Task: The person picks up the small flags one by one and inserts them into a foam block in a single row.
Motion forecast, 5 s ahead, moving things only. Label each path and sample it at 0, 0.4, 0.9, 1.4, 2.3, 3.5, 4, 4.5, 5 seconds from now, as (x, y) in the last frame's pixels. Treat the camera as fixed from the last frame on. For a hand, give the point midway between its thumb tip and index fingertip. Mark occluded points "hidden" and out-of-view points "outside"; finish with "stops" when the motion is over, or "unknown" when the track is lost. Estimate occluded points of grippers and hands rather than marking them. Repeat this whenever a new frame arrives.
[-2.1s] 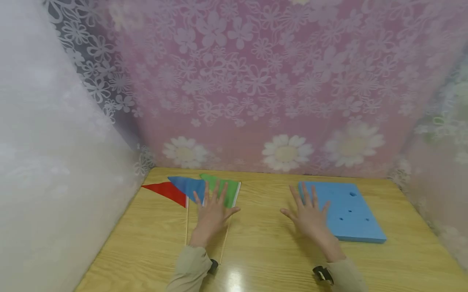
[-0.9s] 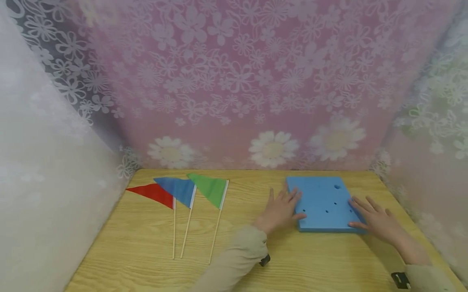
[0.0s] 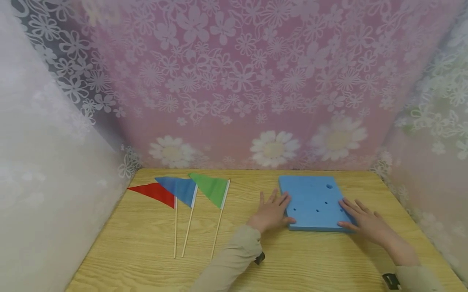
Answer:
blue foam block: (314, 202) (304, 201) (293, 201) (282, 201) (264, 205) (256, 206) stops
left hand: (298, 207) (288, 206) (276, 206) (264, 206) (245, 208) unknown
right hand: (342, 211) (332, 211) (320, 212) (310, 213) (292, 214) (285, 217) (286, 215) stops

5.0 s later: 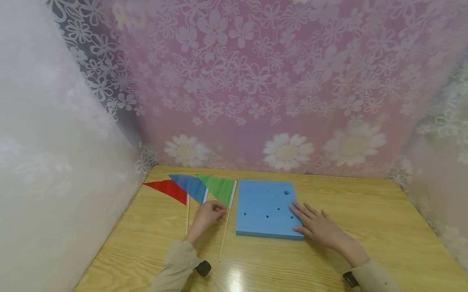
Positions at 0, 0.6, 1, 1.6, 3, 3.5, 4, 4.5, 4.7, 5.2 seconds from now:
green flag: (226, 196) (224, 195) (221, 188) (233, 172) (296, 162) (298, 166) (297, 166) (298, 166) (300, 166) (296, 168)
left hand: (231, 211) (231, 214) (231, 207) (243, 191) (302, 182) (303, 188) stops

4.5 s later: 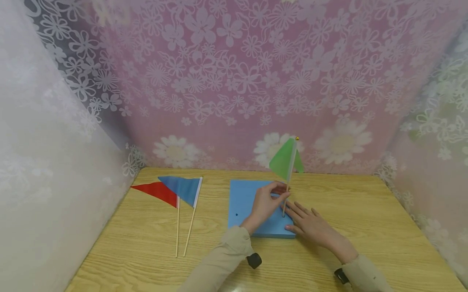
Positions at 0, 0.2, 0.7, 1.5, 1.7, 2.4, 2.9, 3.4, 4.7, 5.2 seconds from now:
blue flag: (189, 195) (189, 195) (189, 195) (189, 195) (189, 195) (189, 195) (189, 195) (188, 196) (191, 185) (202, 175)
left hand: (294, 190) (294, 190) (293, 191) (292, 190) (281, 186) (216, 179) (195, 200) (198, 216) (202, 202) (213, 193)

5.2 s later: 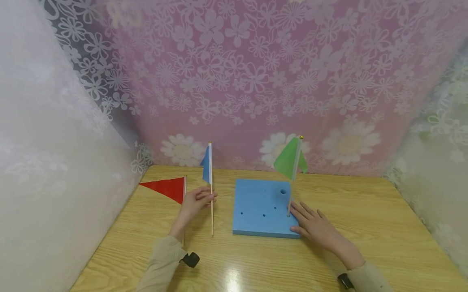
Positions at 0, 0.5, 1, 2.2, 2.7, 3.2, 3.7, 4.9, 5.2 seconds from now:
blue flag: (209, 173) (229, 155) (255, 151) (263, 164) stops
left hand: (218, 192) (242, 177) (268, 176) (272, 188) (274, 191) (269, 189) (232, 178) (189, 208) (189, 209)

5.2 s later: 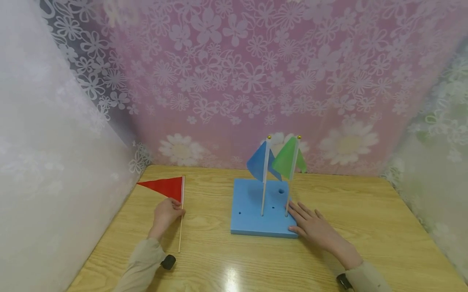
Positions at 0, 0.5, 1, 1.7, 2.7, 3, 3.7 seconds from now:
red flag: (173, 191) (176, 189) (187, 176) (215, 149) (237, 158) (236, 160) (237, 165)
left hand: (187, 209) (188, 207) (199, 194) (232, 172) (247, 181) (246, 184) (248, 187)

